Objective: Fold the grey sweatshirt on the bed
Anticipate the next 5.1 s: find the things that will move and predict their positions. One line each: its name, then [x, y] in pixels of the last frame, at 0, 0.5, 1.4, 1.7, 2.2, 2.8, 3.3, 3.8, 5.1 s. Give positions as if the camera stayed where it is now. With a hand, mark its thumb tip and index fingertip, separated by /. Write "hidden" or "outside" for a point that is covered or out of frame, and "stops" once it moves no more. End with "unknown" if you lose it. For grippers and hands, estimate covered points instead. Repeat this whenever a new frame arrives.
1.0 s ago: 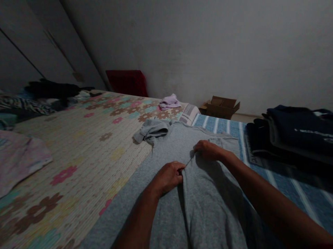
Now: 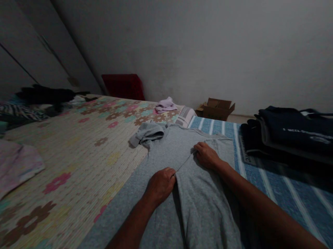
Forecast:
grey sweatshirt: [177, 187] [176, 184] [176, 188] [176, 194] [179, 194] [179, 196] [178, 195] [177, 188] [174, 192]
left hand: [173, 177]/[174, 183] [169, 171]/[171, 175] [202, 190]/[197, 170] [203, 188]/[194, 168] [182, 170]/[184, 166] [184, 174]/[181, 175] [180, 174]/[177, 168] [180, 174]/[177, 169] outside/[209, 213]
right hand: [198, 154]/[194, 151] [196, 151]/[197, 148] [204, 154]/[205, 147] [220, 198]/[217, 189] outside outside outside outside outside

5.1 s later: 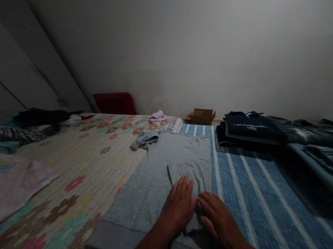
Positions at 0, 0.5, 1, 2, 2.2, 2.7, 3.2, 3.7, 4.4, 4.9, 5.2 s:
left hand: [196, 200]/[193, 183] [206, 217]/[200, 193] unknown
right hand: [202, 217]/[197, 201] [206, 211]/[201, 200] [206, 210]/[201, 199] [206, 212]/[202, 200] [206, 213]/[203, 201] [206, 216]/[203, 202] [206, 217]/[204, 203] [207, 216]/[204, 203] [207, 216]/[204, 205] [207, 215]/[204, 205] [211, 213]/[207, 204]

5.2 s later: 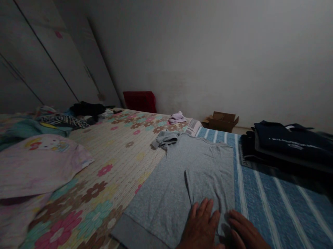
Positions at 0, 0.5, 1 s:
left hand: outside/[219, 213] [222, 225]/[212, 199] [209, 194]/[196, 173]
right hand: [232, 236]/[228, 224] [210, 180]/[204, 175] [199, 159]/[201, 156]

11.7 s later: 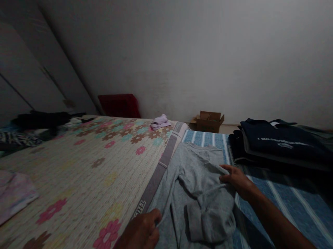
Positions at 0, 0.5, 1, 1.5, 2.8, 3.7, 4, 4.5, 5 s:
grey sweatshirt: [194, 194] [195, 193] [196, 211] [198, 231] [199, 242] [201, 233] [198, 233] [198, 222] [198, 213]
right hand: [220, 179]/[214, 169] [224, 174]/[222, 165] [232, 173]/[230, 171] [238, 188]/[241, 177] outside outside outside [196, 191]/[195, 192] [207, 175]/[204, 175]

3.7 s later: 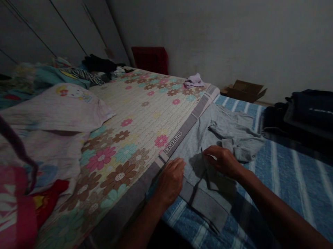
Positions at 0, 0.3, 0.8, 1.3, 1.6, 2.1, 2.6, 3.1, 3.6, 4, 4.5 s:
grey sweatshirt: [219, 149] [216, 149] [215, 148] [214, 145] [213, 146] [211, 144] [213, 143] [212, 138] [216, 137] stops
left hand: [182, 170]/[188, 164] [178, 172]/[187, 168] [190, 149]/[196, 147] [194, 152]/[199, 144] [196, 155]/[199, 145] [191, 150]/[195, 151] [196, 137]/[199, 138] [205, 131]/[203, 125] [207, 117]/[207, 115] [207, 118]/[207, 116] [205, 120]/[206, 117]
right hand: [207, 156]/[204, 160] [210, 156]/[206, 158] [217, 133]/[215, 134] [229, 125]/[226, 126] [228, 129]/[225, 130] [231, 128]/[227, 128] [229, 129]/[225, 130] [228, 129]/[223, 130] [238, 124]/[241, 129] [242, 122]/[241, 127] [245, 121]/[244, 127]

